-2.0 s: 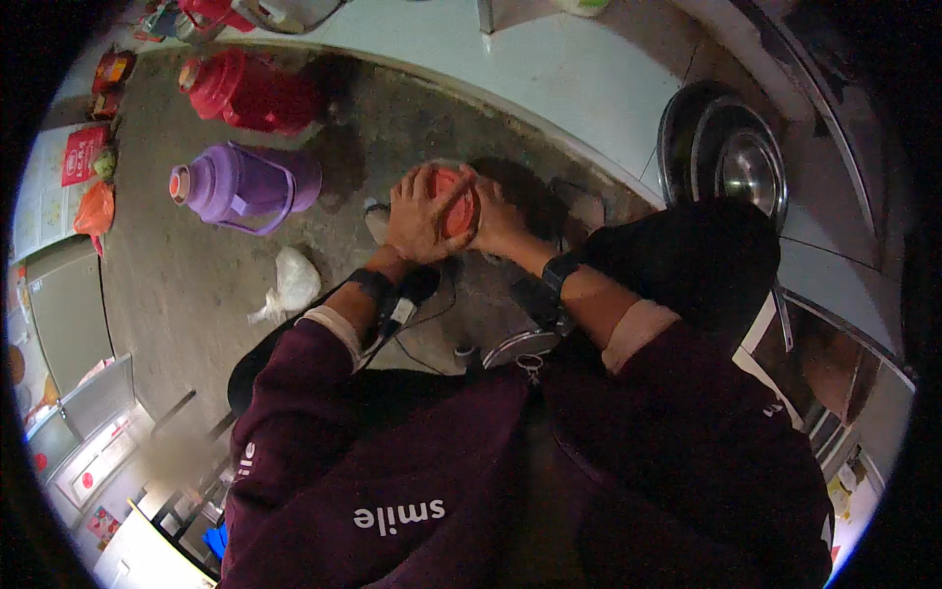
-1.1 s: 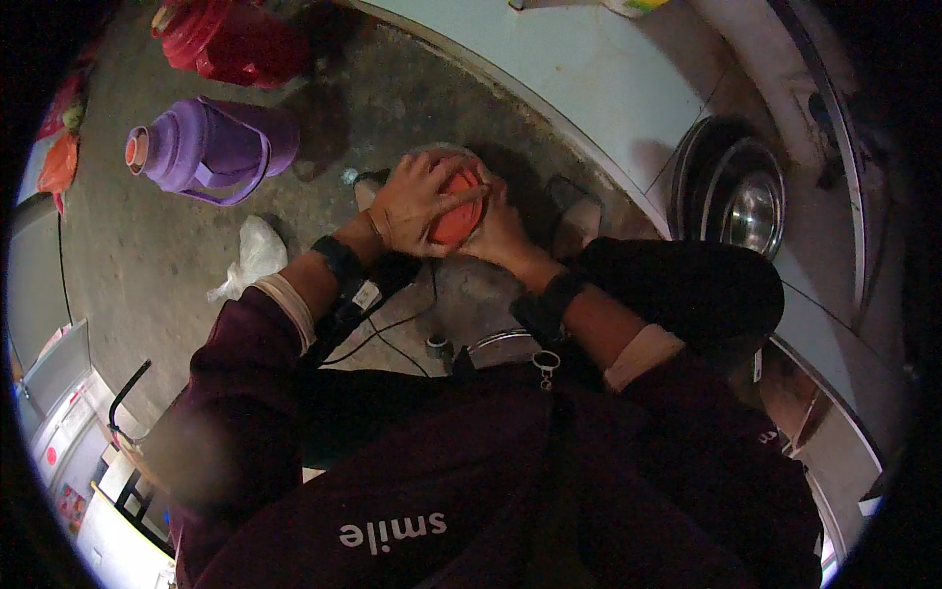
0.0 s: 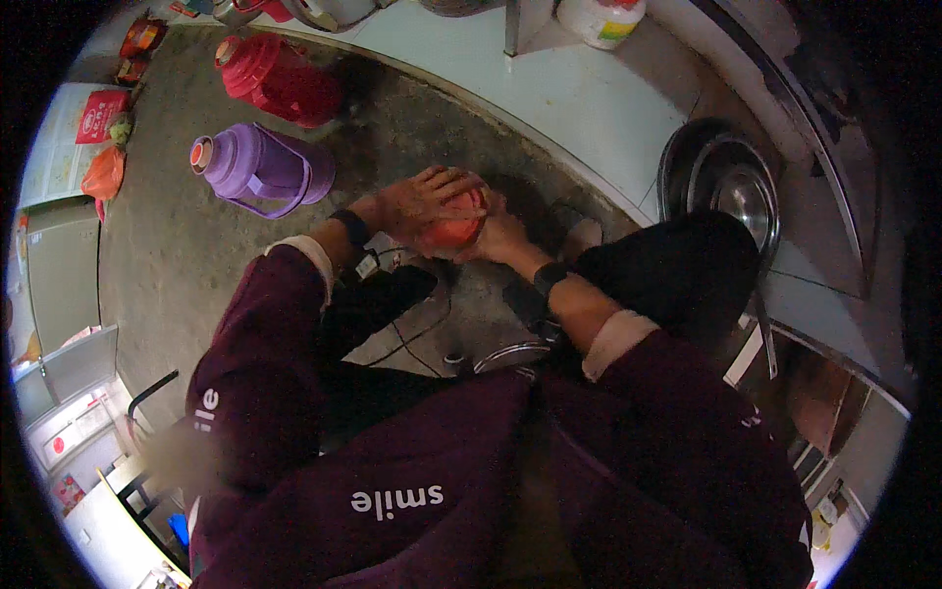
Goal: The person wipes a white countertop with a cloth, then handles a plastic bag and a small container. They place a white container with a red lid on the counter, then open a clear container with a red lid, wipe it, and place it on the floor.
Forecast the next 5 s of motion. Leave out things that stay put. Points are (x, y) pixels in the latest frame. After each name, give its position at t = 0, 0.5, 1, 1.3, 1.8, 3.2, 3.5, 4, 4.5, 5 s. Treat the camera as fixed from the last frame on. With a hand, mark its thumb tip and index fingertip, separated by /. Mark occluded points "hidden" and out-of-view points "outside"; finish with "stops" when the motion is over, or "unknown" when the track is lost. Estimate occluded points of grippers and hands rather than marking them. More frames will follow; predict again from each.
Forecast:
red jar lid: (455, 216) (457, 228) (460, 230) (460, 228) (462, 217) (449, 194) stops
gray cleaning cloth: hidden hidden hidden hidden hidden (505, 247) (496, 254) (479, 237) (466, 202) (466, 209)
left hand: (436, 257)/(486, 213) (437, 254)/(484, 232) (437, 255)/(484, 231) (440, 254)/(483, 228) (454, 251)/(493, 216) (469, 237)/(464, 232) (488, 256)/(492, 254) (437, 237)/(433, 239) (437, 187)/(421, 155) (473, 228)/(457, 182)
right hand: (455, 261)/(476, 180) (454, 267)/(476, 185) (451, 260)/(479, 187) (452, 262)/(478, 190) (455, 258)/(477, 180) (500, 207)/(495, 214) (495, 233)/(497, 226) (502, 213)/(521, 191) (504, 193)/(518, 169) (502, 225)/(504, 211)

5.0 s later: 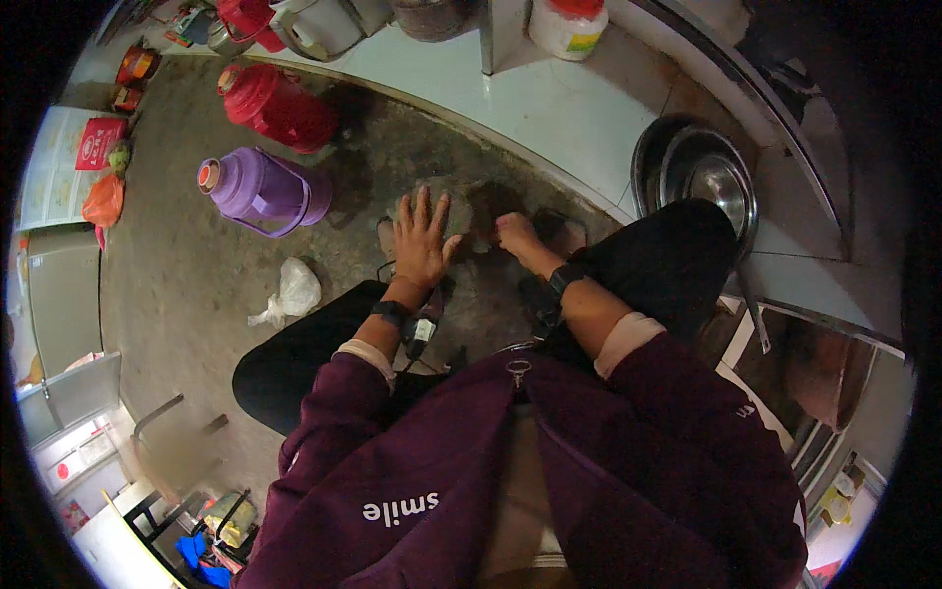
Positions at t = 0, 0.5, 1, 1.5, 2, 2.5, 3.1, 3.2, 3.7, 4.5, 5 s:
gray cleaning cloth: (458, 221) (456, 218) (452, 222) (454, 222) (455, 223) (448, 216) (444, 217) (448, 225) (492, 236) (474, 238) (472, 235)
left hand: (466, 235)/(449, 194) (459, 253)/(473, 202) (455, 261)/(475, 205) (444, 264)/(481, 228) (453, 269)/(484, 227) (479, 240)/(468, 190) (459, 220)/(453, 201) (474, 229)/(465, 209) (454, 245)/(462, 185) (454, 252)/(463, 190) (446, 259)/(460, 194)
right hand: (493, 235)/(494, 221) (488, 230)/(487, 221) (479, 240)/(481, 203) (457, 263)/(470, 188) (452, 265)/(469, 192) (457, 245)/(480, 192) (466, 233)/(464, 189) (473, 234)/(467, 201) (486, 237)/(495, 178) (459, 258)/(469, 196) (450, 255)/(471, 188)

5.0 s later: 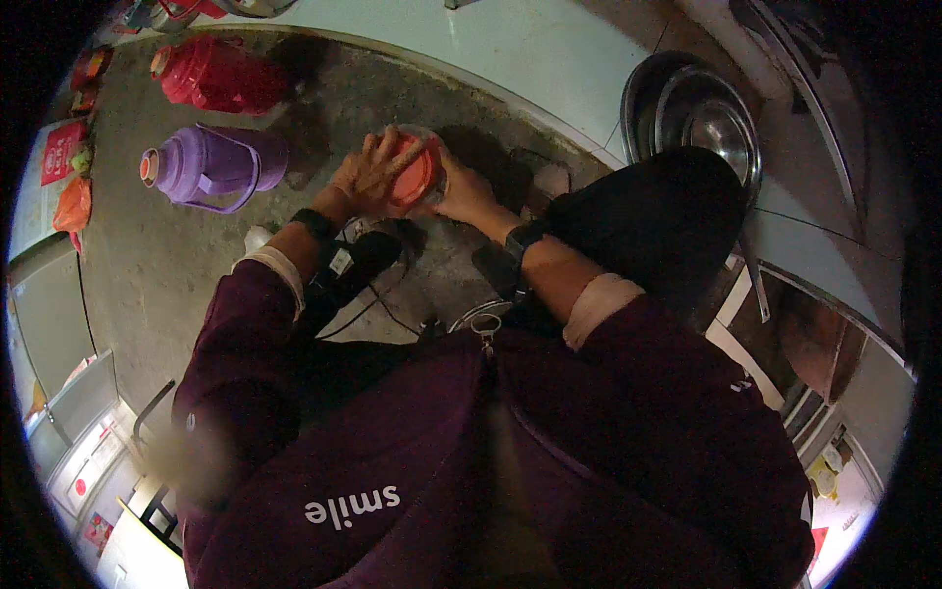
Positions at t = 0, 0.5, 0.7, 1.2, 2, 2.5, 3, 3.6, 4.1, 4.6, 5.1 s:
red jar lid: (405, 169) (404, 167) (404, 166) (389, 159) hidden hidden hidden hidden hidden hidden hidden
gray cleaning cloth: (439, 185) (437, 181) (442, 189) (446, 159) (399, 167) (420, 165) (423, 170) (420, 173) (416, 172) (413, 157) (425, 167)
left hand: (412, 213)/(421, 142) (417, 211)/(426, 134) (421, 202)/(413, 125) (417, 195)/(413, 156) (353, 212)/(350, 193) (414, 183)/(408, 131) (408, 185)/(401, 132) (408, 221)/(444, 161) (431, 203)/(434, 143) (446, 171)/(398, 125) (404, 220)/(445, 173)
right hand: (415, 209)/(434, 133) (418, 213)/(434, 135) (425, 204)/(448, 148) (444, 116)/(454, 124) (451, 133)/(453, 133) (449, 159)/(444, 160) (456, 164)/(449, 172) (423, 210)/(446, 138) (411, 204)/(431, 138) (418, 209)/(433, 145) (425, 193)/(433, 156)

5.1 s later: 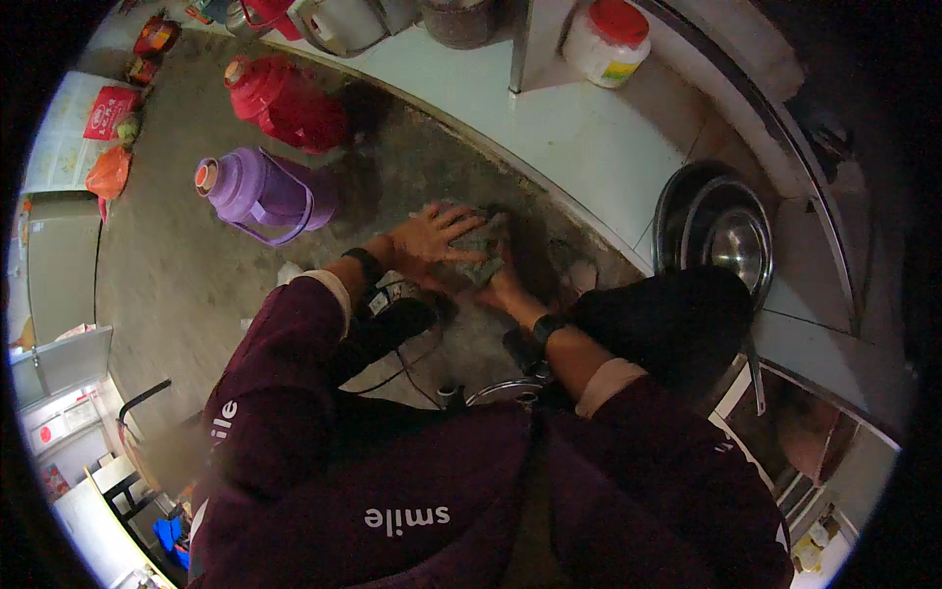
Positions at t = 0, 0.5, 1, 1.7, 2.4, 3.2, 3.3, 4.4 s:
gray cleaning cloth: (471, 247) (464, 232) (465, 247) (455, 235) (457, 236) (448, 225) (448, 227) (481, 258)
left hand: (443, 294)/(490, 257) (487, 247)/(458, 205) (449, 291)/(491, 244) (485, 261)/(453, 202) (473, 260)/(453, 208) (464, 265)/(437, 190) (463, 268)/(442, 191) (455, 235)/(496, 237)
right hand: (465, 271)/(474, 234) (460, 273)/(474, 231) (453, 277)/(467, 221) (485, 260)/(466, 225) (491, 222)/(468, 217) (462, 272)/(490, 208) (459, 276)/(489, 209) (508, 251)/(504, 233)

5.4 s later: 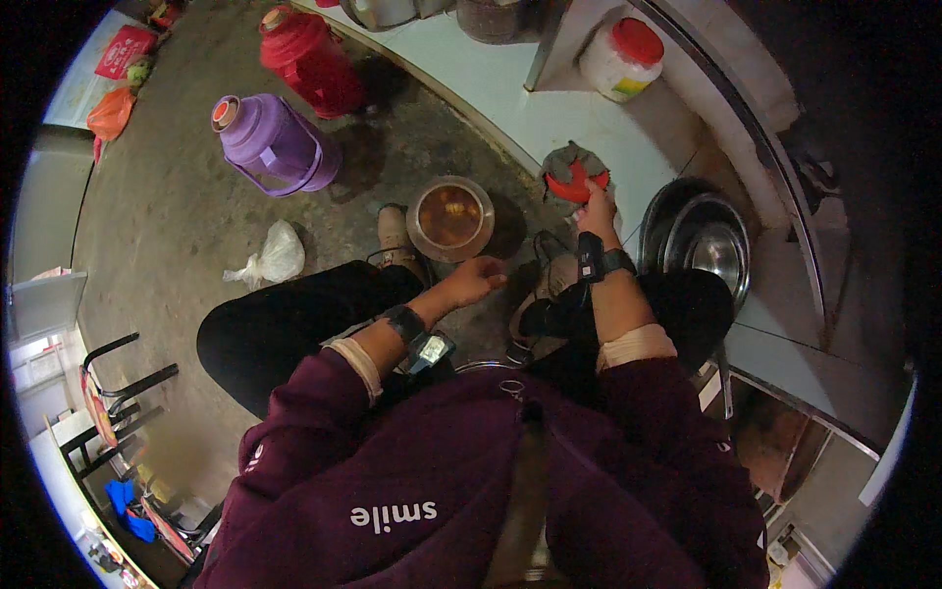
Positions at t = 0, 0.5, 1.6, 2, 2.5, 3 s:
gray cleaning cloth: (571, 162) (552, 175) (567, 164) stops
left hand: (506, 279)/(502, 263) (495, 293)/(489, 280) (459, 226)/(454, 218) (456, 237)/(452, 231) (463, 248)/(461, 244) (472, 250)/(468, 245)
right hand: (575, 190)/(585, 180) (583, 182)/(585, 188) (507, 201)/(513, 191) (554, 199)/(568, 192) (562, 195)/(567, 185) (563, 208)/(573, 201)

